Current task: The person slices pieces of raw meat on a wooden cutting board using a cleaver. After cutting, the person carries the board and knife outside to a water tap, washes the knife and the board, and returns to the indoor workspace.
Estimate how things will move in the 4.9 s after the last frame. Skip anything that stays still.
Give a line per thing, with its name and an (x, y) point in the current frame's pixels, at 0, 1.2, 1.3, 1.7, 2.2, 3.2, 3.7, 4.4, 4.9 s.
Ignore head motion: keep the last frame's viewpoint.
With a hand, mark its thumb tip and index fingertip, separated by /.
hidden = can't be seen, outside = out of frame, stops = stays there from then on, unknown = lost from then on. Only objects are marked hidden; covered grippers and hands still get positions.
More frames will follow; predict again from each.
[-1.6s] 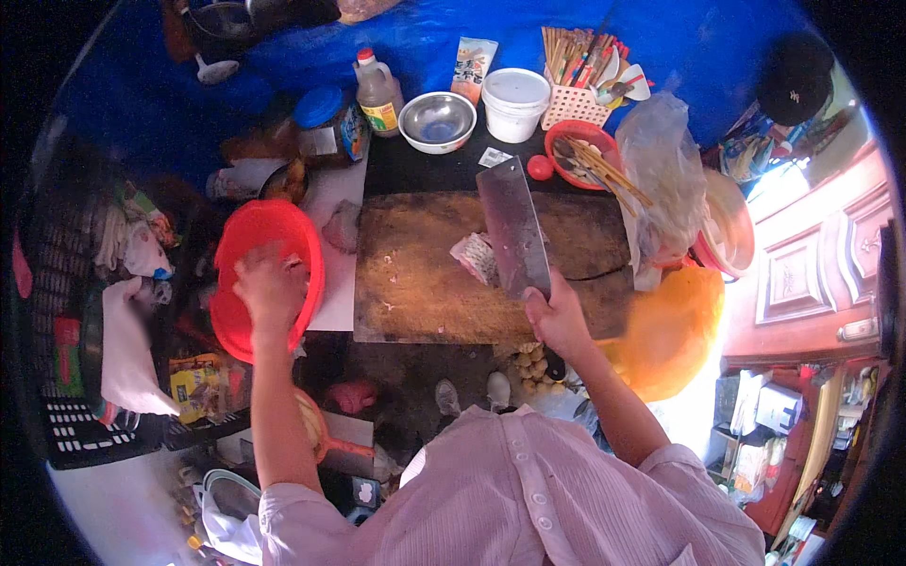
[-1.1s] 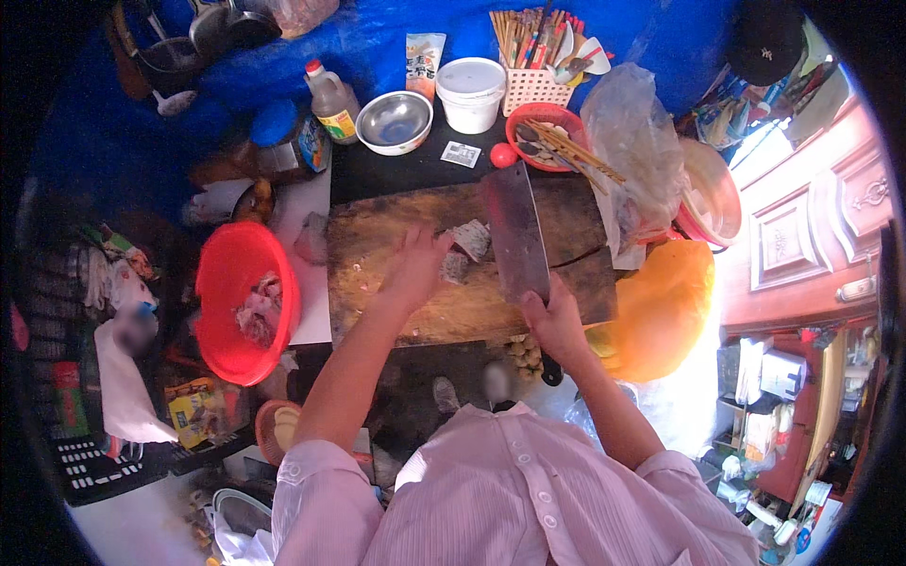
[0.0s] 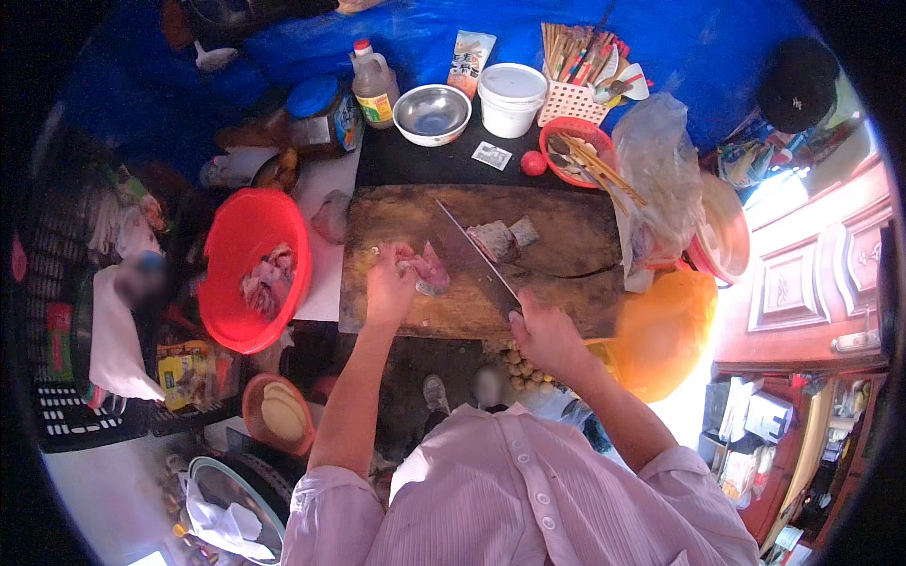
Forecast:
steel cleaver with black handle: (476, 260) (424, 282) (421, 289) (458, 264) (481, 270) (463, 251) (459, 250) (454, 231) (459, 250)
pink chunk of raw meat: (429, 269) (424, 293) (424, 294) (445, 273) (454, 288) (453, 284) (450, 280) (453, 278) (459, 281)
left hand: (408, 268)/(407, 252) (415, 303)/(403, 299) (421, 302)/(405, 297) (448, 278)/(436, 273) (455, 311)/(442, 301) (459, 290)/(443, 270) (458, 280)/(446, 266) (464, 278)/(453, 269) (454, 284)/(445, 265)
right hand: (515, 319)/(523, 304) (472, 334)/(476, 316) (475, 336)/(477, 321) (496, 324)/(505, 312) (509, 337)/(520, 328) (490, 317)/(502, 307) (489, 314)/(500, 305) (475, 294)/(487, 283) (479, 311)/(493, 293)

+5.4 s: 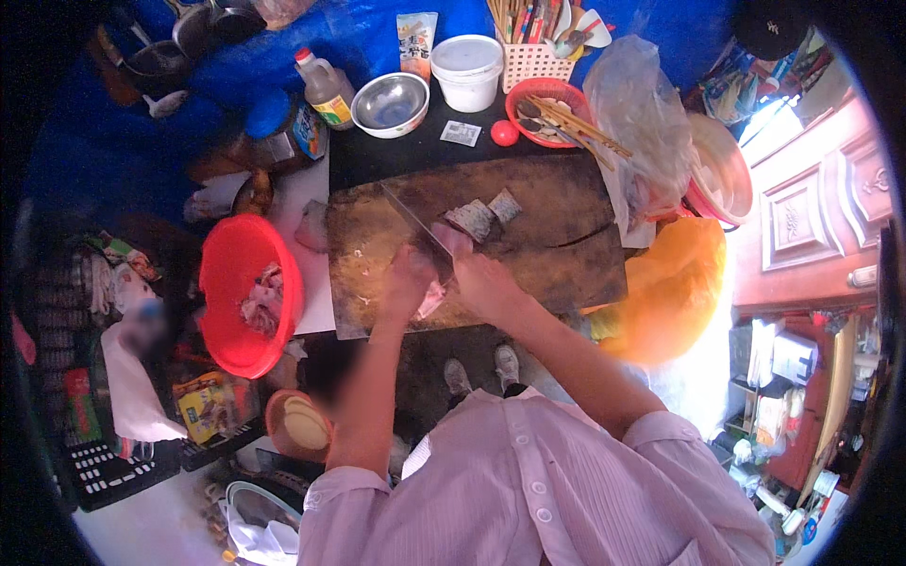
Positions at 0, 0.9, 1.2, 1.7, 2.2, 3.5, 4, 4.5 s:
steel cleaver with black handle: (422, 229) (520, 213) (512, 222) (511, 220) (479, 217) (511, 215) (481, 222) (467, 238)
pink chunk of raw meat: (437, 276) (443, 251) (449, 251) (455, 256) (388, 256) hidden hidden hidden
large grey-skinned meat chunk: (471, 219) (471, 219) (471, 219) (471, 219) (471, 219) (469, 229) (436, 232) (435, 234)
left hand: (428, 269)/(415, 252) (436, 248)/(417, 227) (442, 257)/(431, 224) (448, 255)/(440, 233) (381, 254)/(366, 248) (465, 246)/(458, 222) (424, 256)/(430, 245) (423, 247)/(421, 231)
right hand: (464, 287)/(466, 259) (539, 272)/(548, 258) (532, 282)/(541, 269) (530, 280)/(539, 269) (508, 273)/(515, 257) (534, 279)/(543, 267) (518, 288)/(527, 272) (517, 288)/(523, 269)

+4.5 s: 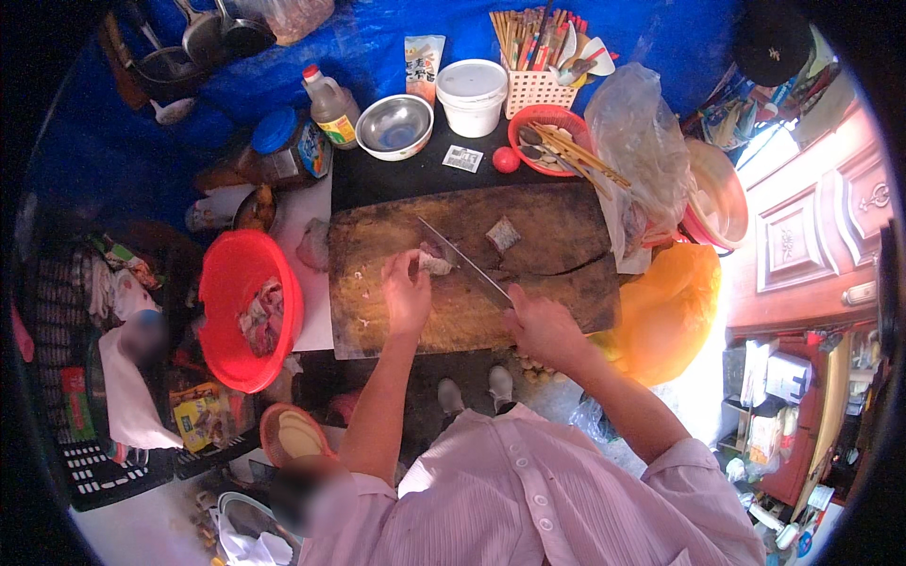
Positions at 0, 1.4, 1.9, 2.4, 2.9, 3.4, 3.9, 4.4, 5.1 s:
steel cleaver with black handle: (464, 265) (429, 243) (425, 244) (425, 240) (452, 226) (417, 245) (418, 237) (407, 228) (399, 235)
large grey-skinned meat chunk: (433, 260) (446, 273) (445, 270) (446, 271) (433, 265) (423, 267) (425, 265) (427, 268) (414, 263)
left hand: (420, 272)/(419, 255) (422, 277)/(422, 260) (421, 277)/(422, 260) (423, 277)/(423, 260) (421, 269)/(421, 277) (418, 260)/(413, 270) (423, 262)/(411, 267) (423, 265)/(412, 265) (409, 265)/(402, 261)
right hand: (512, 315)/(518, 296) (488, 278)/(495, 265) (490, 276)/(491, 266) (488, 272)/(492, 261) (493, 288)/(500, 270) (467, 290)/(471, 276) (460, 282)/(470, 271) (442, 270)/(451, 260) (443, 285)/(448, 269)

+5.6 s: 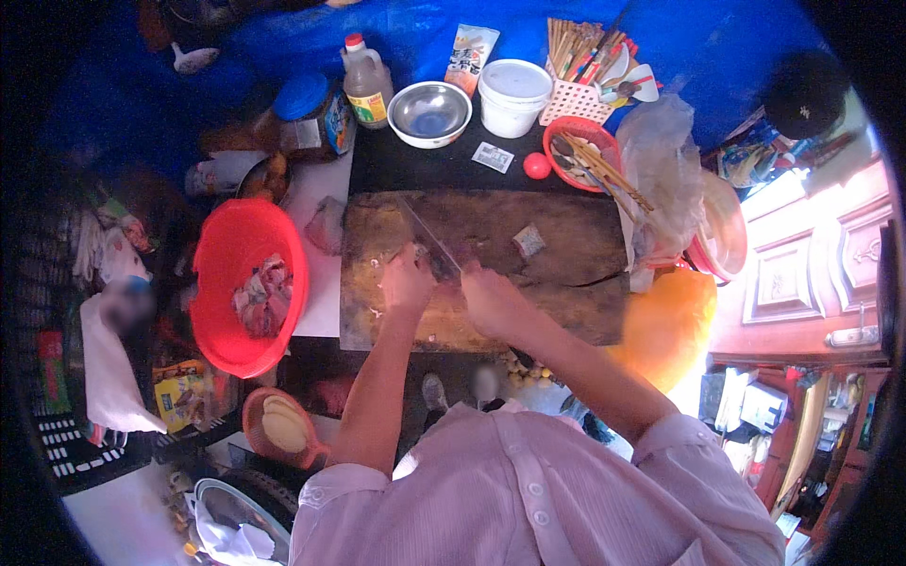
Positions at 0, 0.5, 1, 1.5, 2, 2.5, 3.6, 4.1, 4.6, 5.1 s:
steel cleaver with black handle: (430, 238) (429, 249) (429, 233) (432, 236) (428, 235) (429, 225) (471, 272) (459, 262) (410, 229) (427, 235)
large grey-skinned meat chunk: (428, 260) (434, 270) (422, 256) (430, 262) (426, 255) (428, 250) (449, 278) (445, 276) (413, 260) (414, 267)
left hand: (421, 262)/(413, 251) (426, 266)/(421, 255) (428, 263)/(407, 241) (434, 272)/(412, 251) (428, 264)/(421, 252) (426, 258)/(423, 243) (443, 287)/(439, 267) (448, 291)/(445, 274) (421, 265)/(408, 253) (407, 258)/(398, 253)
right hand: (466, 298)/(474, 285) (468, 297)/(473, 285) (468, 290)/(472, 272) (472, 294)/(476, 279) (465, 284)/(471, 270) (460, 288)/(472, 275) (512, 316)/(518, 309) (489, 304)/(500, 297) (448, 290)/(459, 276) (457, 292)/(467, 278)

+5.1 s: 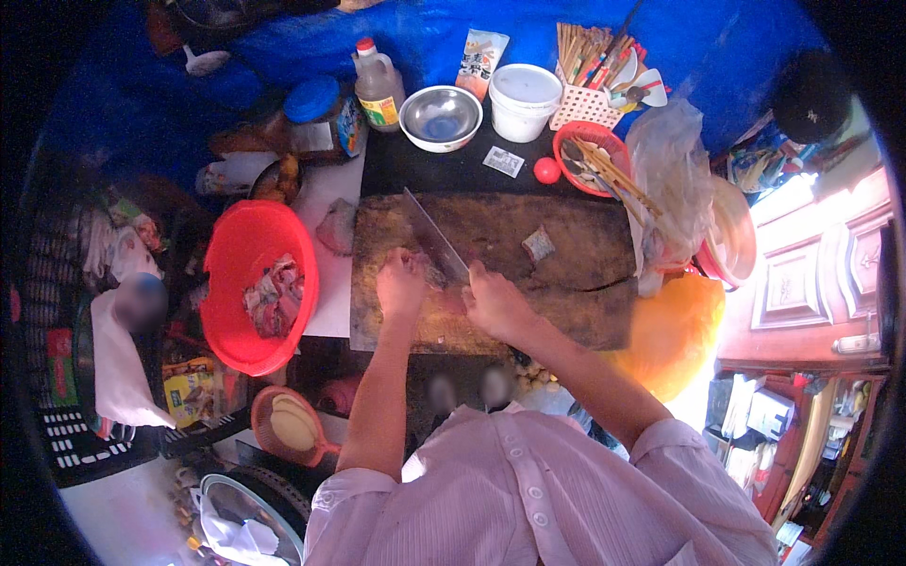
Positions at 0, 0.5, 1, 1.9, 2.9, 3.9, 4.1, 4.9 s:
steel cleaver with black handle: (436, 238) (429, 238) (443, 241) (440, 245) (472, 238) (547, 225) (582, 231) (571, 253)
large grey-skinned meat chunk: (423, 269) (425, 273) (444, 272) (443, 274) (349, 264) hidden hidden hidden
small grey-skinned meat piece: (538, 245) (538, 245) (538, 245) (538, 245) (538, 245) (538, 245) (538, 245) (502, 238)
left hand: (416, 260)/(408, 255) (384, 267)/(373, 251) (447, 290)/(443, 272) (438, 305)/(425, 285) (366, 259)/(355, 254) (270, 252)/(257, 238) (320, 250)/(309, 221) (504, 254)/(494, 234)
right hand: (465, 294)/(476, 280) (467, 292)/(475, 277) (478, 294)/(486, 278) (484, 303)/(489, 287) (500, 284)/(510, 276) (565, 283)/(566, 279) (592, 286)/(592, 281) (588, 312)/(591, 304)

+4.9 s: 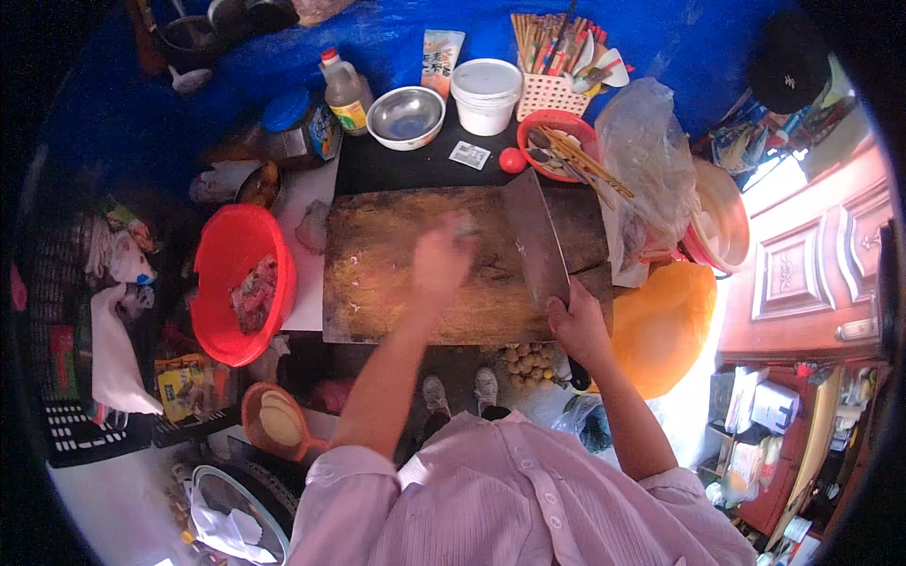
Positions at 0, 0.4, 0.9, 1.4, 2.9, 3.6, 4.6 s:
steel cleaver with black handle: (538, 241) (513, 221) (486, 225) (560, 261) (569, 258) (573, 285) (607, 411)
wooden cutting board: (467, 266) (467, 266) (467, 266) (467, 266) (467, 266) (467, 266) (502, 348)
left hand: (469, 244)/(460, 225) (249, 281)/(237, 262) (324, 286)/(317, 258) (329, 351)/(333, 354) (437, 356)/(438, 347) (411, 367)/(414, 359) (462, 411)/(457, 391)
right hand: (556, 299)/(561, 291) (541, 275)/(550, 267) (510, 270)/(512, 273) (574, 295)/(577, 295) (603, 315)/(614, 297) (590, 347)/(599, 349) (603, 471)/(607, 471)

